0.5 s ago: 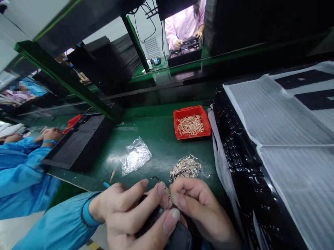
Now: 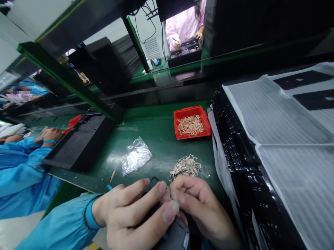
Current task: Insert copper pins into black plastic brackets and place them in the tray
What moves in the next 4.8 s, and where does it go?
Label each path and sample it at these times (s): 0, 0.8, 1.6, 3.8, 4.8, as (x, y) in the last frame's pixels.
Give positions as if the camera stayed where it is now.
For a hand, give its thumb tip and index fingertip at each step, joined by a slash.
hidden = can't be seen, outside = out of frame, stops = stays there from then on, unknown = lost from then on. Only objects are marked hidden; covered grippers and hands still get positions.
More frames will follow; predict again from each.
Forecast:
black plastic bracket: (170, 231) (163, 202) (156, 201) (171, 201) (166, 196)
left hand: (150, 210)/(170, 207) (153, 188)/(162, 175) (152, 195)/(161, 180) (150, 205)/(160, 180) (158, 194)/(166, 190)
right hand: (174, 192)/(170, 204) (174, 188)/(171, 200) (171, 188)/(167, 203) (172, 191)/(163, 187) (173, 189)/(165, 192)

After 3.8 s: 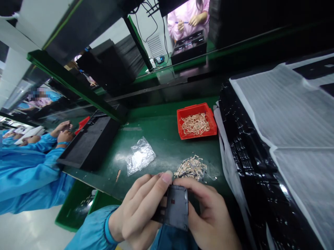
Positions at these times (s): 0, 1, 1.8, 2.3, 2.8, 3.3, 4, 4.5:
black plastic bracket: (172, 206) (167, 200) (91, 151) (45, 190) (120, 165) (173, 192) (181, 175) (183, 176)
thin bent pin strip: hidden hidden (168, 179) (137, 223) (176, 218) (203, 193) (193, 176) (196, 174)
left hand: (151, 209)/(160, 184) (160, 197)/(167, 194) (95, 165)/(115, 167) outside/(86, 177) (132, 183)/(135, 171) (176, 200)/(179, 184) (182, 185)/(184, 186) (179, 187)/(185, 171)
right hand: (173, 196)/(165, 190) (175, 194)/(167, 196) (176, 190)/(167, 194) (139, 195)/(140, 199) (184, 208)/(177, 206) (193, 192)/(189, 200) (185, 176)/(183, 179) (186, 176)/(184, 179)

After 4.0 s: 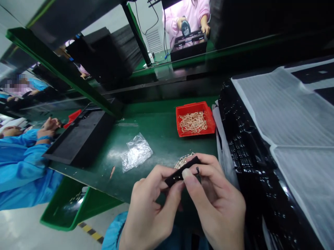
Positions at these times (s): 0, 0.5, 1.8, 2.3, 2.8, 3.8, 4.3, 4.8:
black plastic bracket: (182, 172) (184, 172) hidden (174, 178) (177, 176) (171, 178) (168, 180) (167, 181)
left hand: (182, 181)/(185, 182) (179, 183)/(187, 167) unknown
right hand: (186, 172)/(184, 176) (187, 173)/(185, 175) (203, 176)/(209, 162) (187, 179)/(187, 177) (191, 176)/(186, 179) unknown

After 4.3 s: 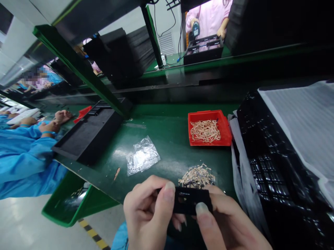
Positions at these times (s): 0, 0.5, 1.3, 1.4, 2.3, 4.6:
black plastic bracket: (186, 200) (185, 201) (177, 198) (176, 196) (178, 199) (188, 231)
left hand: (170, 180)/(177, 201) (165, 182)/(175, 205) (183, 182)/(169, 205) (180, 179)/(170, 201) (171, 185)/(172, 215) unknown

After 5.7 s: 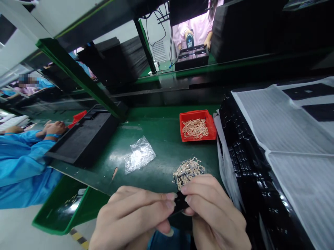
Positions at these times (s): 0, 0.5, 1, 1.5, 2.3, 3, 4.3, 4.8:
black plastic bracket: (178, 203) (188, 222) outside outside (180, 239) (169, 219) (184, 218) (178, 198)
left hand: (168, 213)/(172, 210) (180, 233)/(185, 228) unknown
right hand: (195, 195)/(184, 213) (206, 210)/(197, 235) unknown

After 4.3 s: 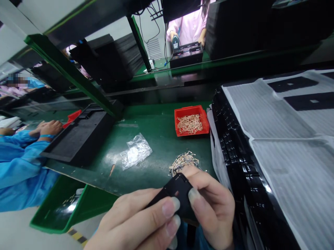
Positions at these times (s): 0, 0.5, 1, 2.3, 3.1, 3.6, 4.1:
black plastic bracket: (173, 199) (170, 185) (181, 202) (182, 201) (182, 192) (178, 208) (172, 206)
right hand: (191, 193)/(182, 202) (184, 174)/(181, 186) (204, 228)/(197, 203) (206, 190)/(193, 202) (200, 192)/(204, 191) (197, 209)/(208, 204) (206, 216)/(186, 216)

